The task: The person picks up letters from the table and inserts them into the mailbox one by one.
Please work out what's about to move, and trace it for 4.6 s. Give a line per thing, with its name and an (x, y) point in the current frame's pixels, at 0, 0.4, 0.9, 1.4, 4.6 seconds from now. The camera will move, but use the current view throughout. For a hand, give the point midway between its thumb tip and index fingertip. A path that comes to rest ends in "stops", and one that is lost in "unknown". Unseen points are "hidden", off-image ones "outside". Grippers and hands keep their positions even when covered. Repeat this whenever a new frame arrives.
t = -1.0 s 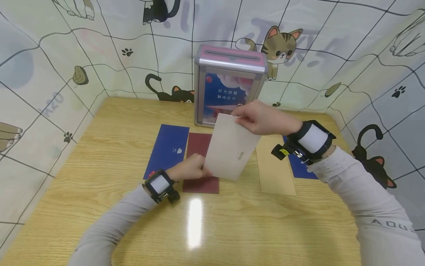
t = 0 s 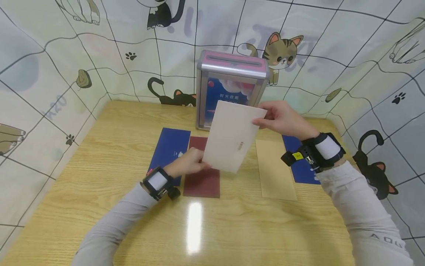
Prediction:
white envelope: (232, 137) (235, 120) (239, 95) (245, 76) hidden
left hand: (212, 167) (217, 151) (220, 132) (222, 116) unknown
right hand: (254, 119) (260, 102) (264, 73) (270, 51) unknown

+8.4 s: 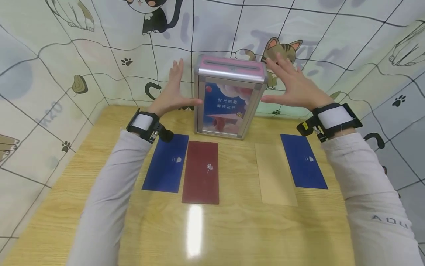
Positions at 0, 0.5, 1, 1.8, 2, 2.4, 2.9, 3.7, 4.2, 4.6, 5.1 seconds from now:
left hand: (195, 80) (191, 91) (184, 106) (178, 126) (177, 129) (177, 135) (179, 140) (181, 143) unknown
right hand: (268, 80) (287, 100) (302, 121) (303, 149) (304, 154) (303, 163) (300, 167) (301, 168) (299, 168) (300, 168) (302, 164)

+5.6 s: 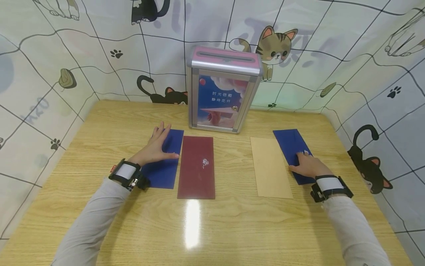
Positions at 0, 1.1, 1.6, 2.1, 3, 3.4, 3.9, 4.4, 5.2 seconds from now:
blue envelope: (297, 155) (300, 152) (294, 147) (282, 144) (255, 148) (247, 150) (238, 154) (236, 156) (226, 139)
right hand: (296, 161) (301, 157) (296, 151) (285, 150) (262, 156) (252, 158) (247, 160) (244, 161) (251, 148)

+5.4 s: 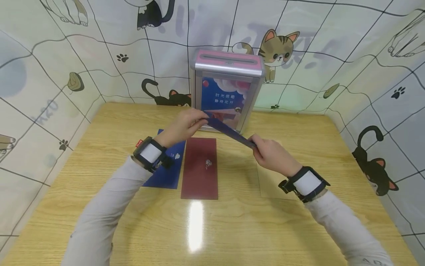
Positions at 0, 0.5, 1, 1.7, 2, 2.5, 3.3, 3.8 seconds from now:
blue envelope: (230, 132) (234, 132) (231, 137) (227, 126) (227, 113) (232, 88) (236, 44) (235, 34)
left hand: (210, 122) (218, 111) (221, 107) (218, 106) (220, 91) (223, 65) (227, 9) outside
right hand: (253, 146) (246, 141) (240, 144) (236, 135) (234, 123) (237, 102) (241, 63) (240, 59)

